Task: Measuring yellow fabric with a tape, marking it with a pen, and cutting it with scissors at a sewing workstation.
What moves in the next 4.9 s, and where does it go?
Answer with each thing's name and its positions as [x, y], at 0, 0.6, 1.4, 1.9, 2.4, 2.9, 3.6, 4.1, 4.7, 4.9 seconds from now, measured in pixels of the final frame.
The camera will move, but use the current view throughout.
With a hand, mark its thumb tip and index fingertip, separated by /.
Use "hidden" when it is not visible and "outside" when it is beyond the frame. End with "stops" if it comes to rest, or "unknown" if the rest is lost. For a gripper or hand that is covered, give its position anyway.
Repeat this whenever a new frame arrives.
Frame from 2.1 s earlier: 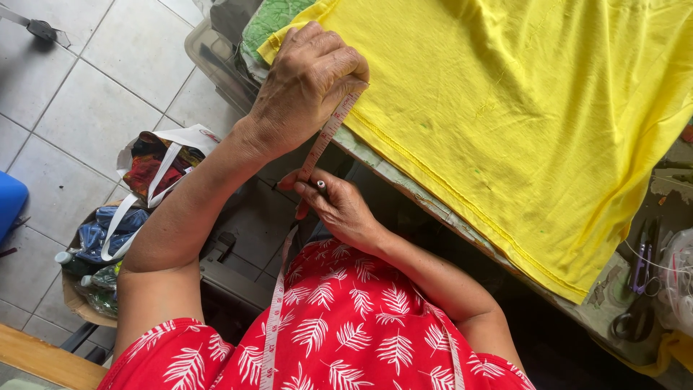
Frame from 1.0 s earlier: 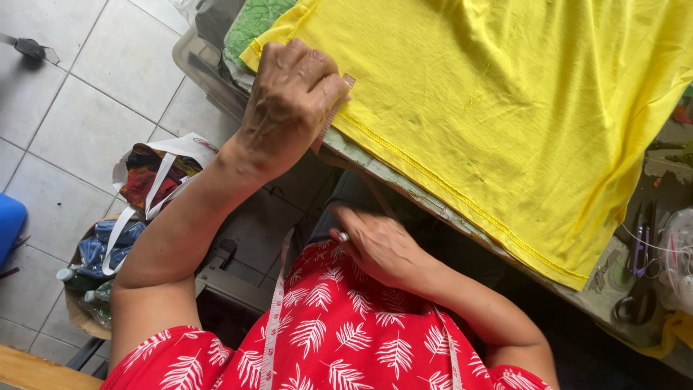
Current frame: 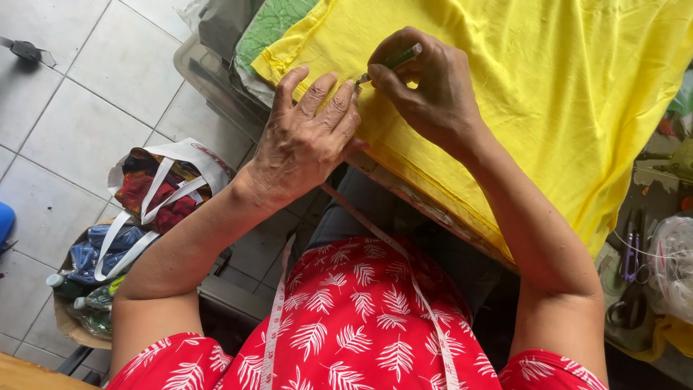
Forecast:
measuring tape: [363, 219] [361, 223] [332, 193] [335, 201] [274, 116] [277, 112] [272, 113] [272, 114] [322, 201] [329, 191]
green marking pen: [390, 64] [461, 44] [402, 171] [401, 155] [283, 179] [272, 171] [264, 170] [285, 198] [381, 63] [360, 31]
left hand: [372, 132]/[355, 103] [371, 127]/[355, 100] [331, 92]/[346, 82] [333, 100]/[338, 96] [291, 48]/[291, 47] [305, 54]/[304, 43] [305, 60]/[300, 50] [303, 62]/[293, 45] [298, 64]/[306, 59] [300, 72]/[307, 61]
right hand: [371, 68]/[372, 67] [409, 58]/[405, 60] [388, 169]/[381, 166] [372, 151]/[374, 122] [270, 181]/[260, 168] [260, 178]/[246, 179] [251, 177]/[240, 178] [291, 193]/[280, 152] [369, 31]/[362, 57] [336, 43]/[338, 39]

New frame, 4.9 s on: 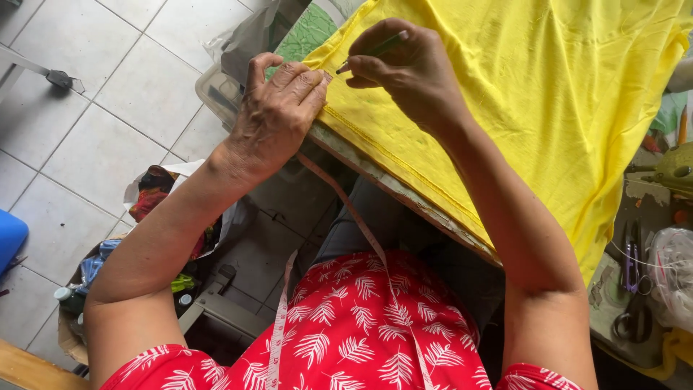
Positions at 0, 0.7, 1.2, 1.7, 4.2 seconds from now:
measuring tape: [341, 195] [343, 201] [356, 207] [382, 229] outside
green marking pen: [372, 52] [342, 45] [472, 143] [591, 264] hidden
clear plastic bag: [672, 276] [672, 276] [672, 276] [672, 276] outside
left hand: [319, 89]/[326, 78] [316, 90]/[328, 73] [320, 86]/[317, 80] [313, 86]/[314, 78] [519, 205]/[543, 136]
right hand: [352, 62]/[354, 58] [330, 54]/[335, 53] [453, 151]/[465, 159] [577, 262]/[577, 260] outside

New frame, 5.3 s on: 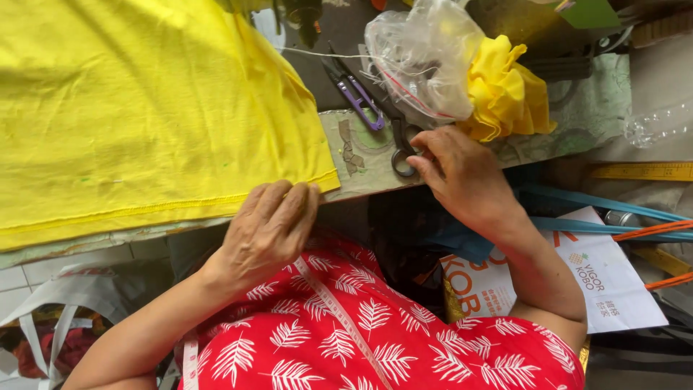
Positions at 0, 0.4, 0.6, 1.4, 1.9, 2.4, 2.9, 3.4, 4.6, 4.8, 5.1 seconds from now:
black scissors: [397, 130] [403, 109] [414, 116] [408, 143] [427, 129] [401, 131] stops
yellow T-shirt: [141, 97] [141, 97] [141, 97] [149, 127] [157, 136] [161, 137] [166, 142] stops
left hand: [307, 206]/[317, 189] [317, 203]/[317, 176] [316, 201]/[318, 179] [317, 185]/[319, 173] [317, 191]/[317, 174] [317, 195]/[319, 172] stops
right hand: [412, 157]/[415, 141] [429, 153]/[424, 132] [438, 158]/[448, 151] [450, 168]/[453, 157] [465, 144]/[482, 142] [444, 146]/[467, 127] [439, 145]/[454, 135] [434, 147]/[437, 145] [434, 147]/[434, 145] [434, 147]/[443, 139] [434, 145]/[449, 133]

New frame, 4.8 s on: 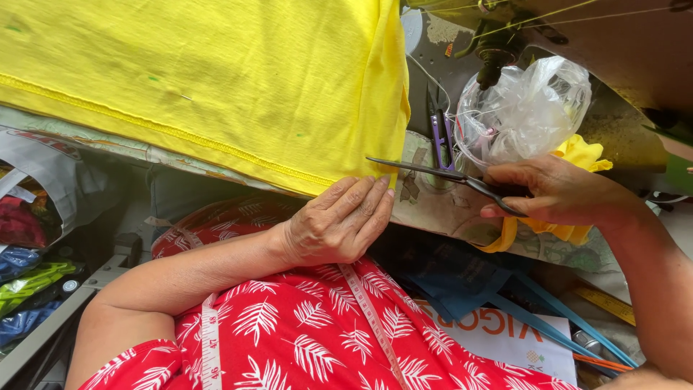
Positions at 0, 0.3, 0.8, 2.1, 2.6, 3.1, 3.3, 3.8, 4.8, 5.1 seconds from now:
black scissors: [460, 178] [463, 178] [451, 178] [446, 182] [442, 180] [440, 182] [432, 179] [432, 178] [417, 176] [414, 177]
yellow T-shirt: [222, 65] [226, 70] [222, 70] [215, 74] [214, 73] [212, 74] [214, 73] [209, 73] stops
left hand: [383, 217]/[393, 194] [384, 217]/[393, 194] [383, 219]/[392, 199] [379, 230]/[390, 209] [376, 228]/[388, 208] [375, 230]/[386, 209] [374, 232]/[387, 210] [372, 229]/[386, 209] [331, 209]/[338, 193] [321, 209]/[337, 189]
right hand: [488, 213]/[497, 210] [488, 212]/[506, 208] [477, 216]/[503, 207] [469, 222]/[499, 211] [465, 217]/[484, 212] [460, 220]/[483, 212] [454, 219]/[476, 211] [458, 207]/[472, 206] [449, 207]/[473, 204] [436, 214]/[473, 201]

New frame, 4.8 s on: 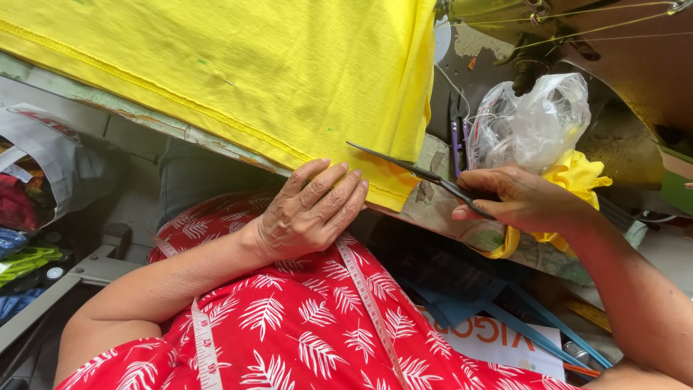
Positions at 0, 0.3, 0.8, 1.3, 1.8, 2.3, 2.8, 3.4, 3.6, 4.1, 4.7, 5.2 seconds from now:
black scissors: [433, 179] [431, 179] [423, 178] [408, 174] [401, 173] [388, 166] [376, 158] [377, 159] [370, 155] [365, 154] [349, 150] [337, 145]
yellow T-shirt: [260, 60] [261, 60] [258, 56] [252, 53] [254, 48] [251, 45] [249, 39] [246, 33] [245, 32] [246, 25] [236, 21] [228, 11]
left hand: [360, 200]/[367, 185] [352, 199]/[367, 182] [346, 202]/[366, 183] [354, 205]/[364, 187] [323, 187]/[317, 153] [312, 183]/[304, 155] [307, 182]/[302, 154] [298, 182]/[282, 135] [294, 180]/[279, 137] [290, 177]/[280, 140] stops
right hand: [461, 211]/[485, 209] [451, 216]/[487, 204] [445, 209]/[474, 205] [424, 209]/[443, 208] [419, 209]/[445, 208] [405, 201]/[434, 200] [397, 193]/[421, 194] [401, 197]/[424, 197] [391, 191]/[412, 193] [388, 189]/[406, 193] [374, 185]/[394, 192] [365, 183]/[382, 188]

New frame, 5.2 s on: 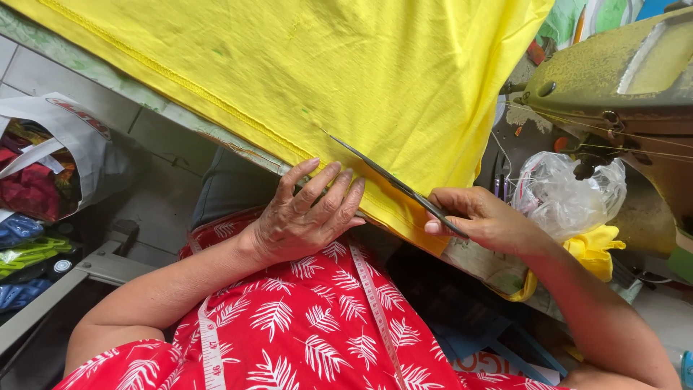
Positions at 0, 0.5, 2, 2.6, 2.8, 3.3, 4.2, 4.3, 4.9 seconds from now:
black scissors: [412, 193] [416, 201] [433, 146] stops
yellow T-shirt: [346, 76] [336, 75] [264, 32] [271, 14] [276, 15] [278, 6] [272, 37] stops
left hand: [364, 218]/[363, 185] [362, 220]/[362, 187] [326, 169]/[327, 162] [319, 130]/[345, 109] [315, 135]/[347, 118] [340, 125]/[357, 102] [301, 175]/[308, 167] [301, 181]/[308, 166] [307, 173]/[310, 142]
right hand: [425, 226]/[438, 231] [438, 248]/[449, 243] [296, 235]/[290, 218] [346, 168]/[334, 154] [346, 160]/[338, 139] [357, 160]/[340, 133] [328, 197]/[336, 185] [337, 192]/[340, 183] [321, 178]/[324, 175]

